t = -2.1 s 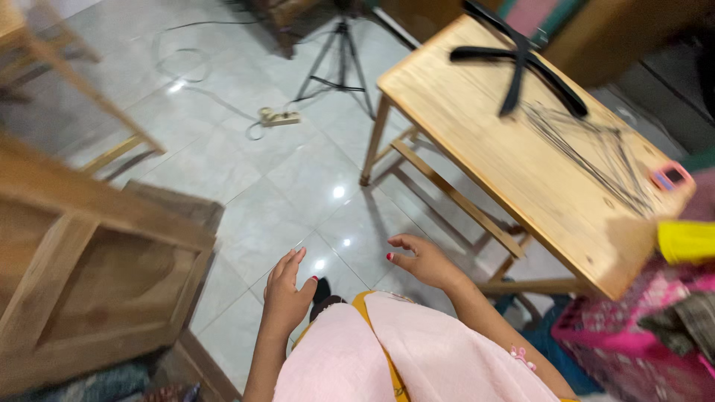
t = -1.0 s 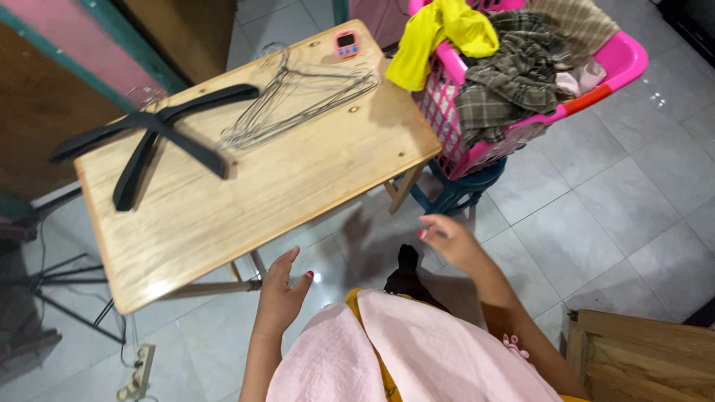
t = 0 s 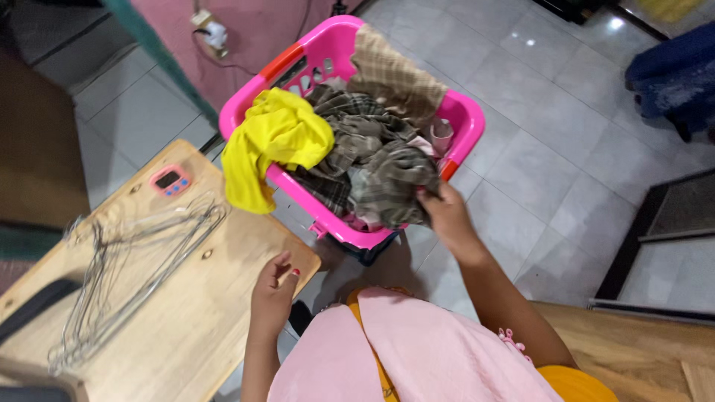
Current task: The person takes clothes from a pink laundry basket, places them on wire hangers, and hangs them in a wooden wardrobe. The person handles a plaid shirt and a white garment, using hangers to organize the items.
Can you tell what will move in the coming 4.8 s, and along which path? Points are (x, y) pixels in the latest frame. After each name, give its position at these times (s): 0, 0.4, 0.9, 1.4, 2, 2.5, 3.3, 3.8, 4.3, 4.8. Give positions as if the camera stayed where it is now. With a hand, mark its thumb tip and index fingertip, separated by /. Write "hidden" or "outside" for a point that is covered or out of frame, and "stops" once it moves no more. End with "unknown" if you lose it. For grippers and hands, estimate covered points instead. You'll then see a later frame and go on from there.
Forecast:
dark brown plaid shirt: (378, 165) (459, 199) (508, 262) (507, 275) (434, 266) (414, 306) (342, 344) outside outside outside
yellow garment: (274, 143) (274, 143) (270, 146) (265, 165) stops
left hand: (296, 273)/(289, 253) (274, 193)/(248, 163) (321, 179)/(318, 164) (373, 243)/(381, 181) (393, 202)/(405, 184) (393, 263)/(413, 254) (232, 305)/(253, 312) (287, 344)/(292, 334) outside/(392, 400) (323, 366)/(336, 364)
right hand: (420, 190)/(411, 179) (593, 252)/(589, 224) outside outside/(713, 337) (541, 287)/(525, 267) (479, 335)/(489, 267) (470, 375)/(445, 346) outside outside outside

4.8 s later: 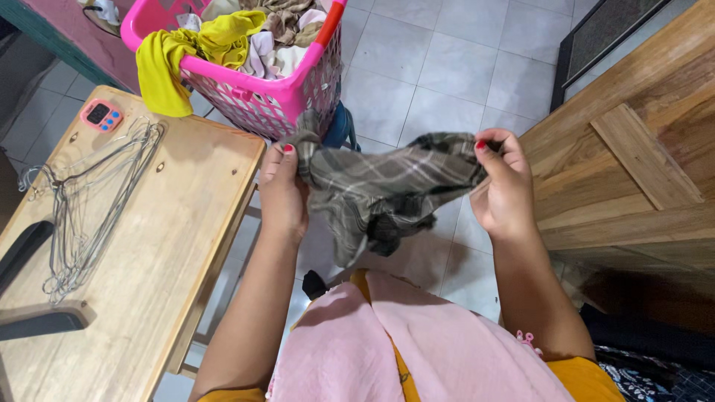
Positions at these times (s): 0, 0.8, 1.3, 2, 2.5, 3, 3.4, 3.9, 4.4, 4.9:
dark brown plaid shirt: (380, 184) (399, 198) (364, 214) (339, 255) (258, 250) (218, 288) (217, 285) (221, 280) (231, 274) (274, 269)
wire hanger: (95, 207) (95, 207) (95, 207) (95, 207) (95, 207) (95, 207) (196, 222) (202, 227) (219, 224) (272, 205)
left hand: (287, 147)/(297, 143) (399, 185)/(373, 139) (304, 178)/(271, 157) (324, 271)/(311, 268) (243, 288)/(236, 280) (202, 291)/(207, 282) (202, 290)/(207, 284) (207, 280)/(213, 275) (222, 276)/(228, 270) (259, 268)/(255, 262)
right hand: (480, 146)/(484, 138) (403, 163)/(405, 150) (436, 199)/(439, 196) (342, 249)/(339, 238) (268, 209)/(270, 206) (158, 192)/(148, 178) (157, 193)/(153, 192) (160, 215)/(154, 205) (178, 215)/(191, 210) (291, 160)/(290, 167)

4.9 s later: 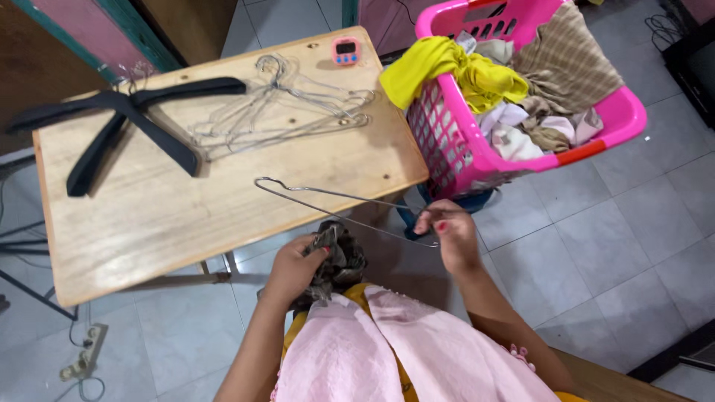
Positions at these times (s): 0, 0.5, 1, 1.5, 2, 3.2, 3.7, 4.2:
dark brown plaid shirt: (333, 262) (352, 288) (307, 353) outside outside outside outside outside
wire hanger: (374, 212) (514, 300) (347, 343) outside outside outside outside outside
left hand: (325, 250)/(326, 241) (324, 254)/(323, 240) (240, 347)/(236, 320) outside outside outside outside outside
right hand: (437, 217)/(428, 217) (558, 226)/(534, 253) (400, 287)/(398, 298) (338, 399)/(358, 398) outside outside/(356, 393) outside outside

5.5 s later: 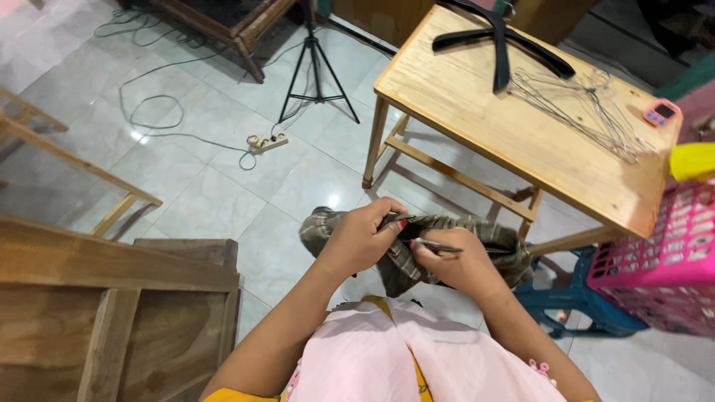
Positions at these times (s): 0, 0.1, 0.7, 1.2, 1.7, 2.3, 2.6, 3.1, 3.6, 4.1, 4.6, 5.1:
dark brown plaid shirt: (416, 248) (407, 249) (418, 245) (415, 217) (410, 213) (413, 237) (427, 239) (390, 249) (366, 359) outside outside outside
wire hanger: (422, 242) (418, 240) (421, 228) (407, 202) (387, 212) (412, 210) (427, 217) (323, 279) (348, 370) outside outside (301, 343)
left hand: (399, 224)/(400, 215) (391, 224)/(390, 214) (382, 251)/(378, 239) (350, 231)/(343, 220) (350, 238)/(341, 239) (361, 229)/(350, 229) (370, 231)/(359, 232) (286, 324)/(283, 340) outside outside outside outside
right hand: (416, 248)/(428, 252) (418, 244)/(435, 253) (421, 237)/(426, 234) (462, 201)/(510, 169) (446, 209)/(451, 210) (507, 203)/(509, 193) (508, 216)/(512, 208) (500, 163)/(494, 162) (438, 256)/(431, 227) (394, 344)/(391, 339) (361, 325)/(358, 323) (340, 281)/(342, 286)

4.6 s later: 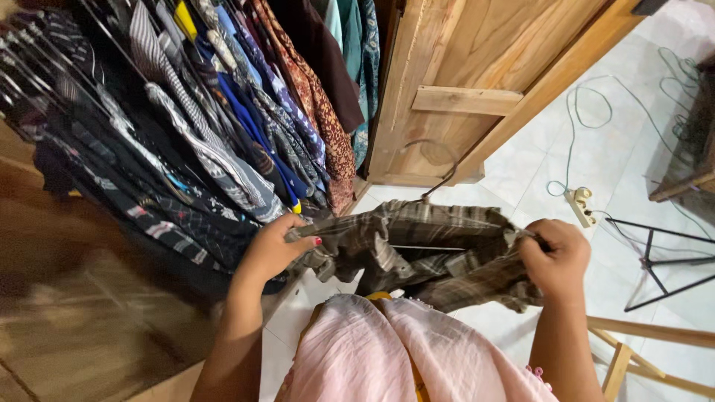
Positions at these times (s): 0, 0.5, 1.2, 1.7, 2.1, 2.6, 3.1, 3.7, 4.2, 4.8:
dark brown plaid shirt: (419, 255) (415, 213) (448, 199) (446, 161) (457, 144) (453, 129) (461, 151) (448, 170) (406, 150) (351, 46)
wire hanger: (425, 223) (484, 191) (561, 154) (582, 130) (576, 124) (573, 112) (511, 121) (457, 143) (395, 133) outside
left hand: (315, 242)/(305, 230) (268, 190)/(271, 191) (263, 242)/(258, 230) (226, 265)/(217, 260) (229, 248)/(231, 247) (229, 234)/(230, 231) (268, 172)/(269, 167) (316, 92)/(291, 69) (296, 139)/(264, 125) (341, 174)/(321, 165)
right hand: (530, 236)/(527, 234) (561, 217)/(554, 220) (611, 208)/(601, 212) (612, 196)/(610, 211) (594, 199)/(595, 218) (579, 194)/(581, 205) (566, 189)/(561, 194) (523, 196)/(521, 203) (442, 169)/(443, 176) outside

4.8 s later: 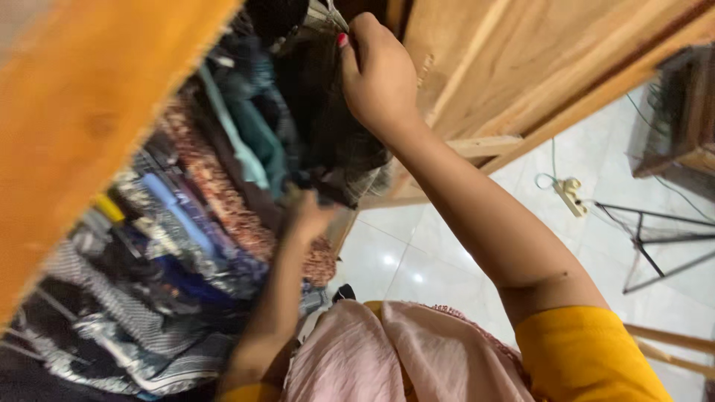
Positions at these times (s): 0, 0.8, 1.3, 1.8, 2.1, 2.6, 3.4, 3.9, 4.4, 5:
dark brown plaid shirt: (341, 140) (329, 181) (335, 182) (385, 95) (385, 95) (385, 95) hidden hidden hidden hidden
wire hanger: (330, 22) (324, 86) hidden hidden hidden hidden hidden hidden hidden hidden
left hand: (335, 211)/(312, 197) (204, 238)/(181, 224) (203, 237)/(184, 225) (242, 237)/(208, 212) (333, 201)/(323, 167) (408, 264)/(424, 237) (508, 390)/(537, 375) outside outside outside
right hand: (345, 39)/(355, 36) (344, 99)/(349, 99) (317, 74)/(315, 62) (360, 154)/(342, 120) (404, 253)/(414, 223) (439, 304)/(448, 286) outside outside outside outside

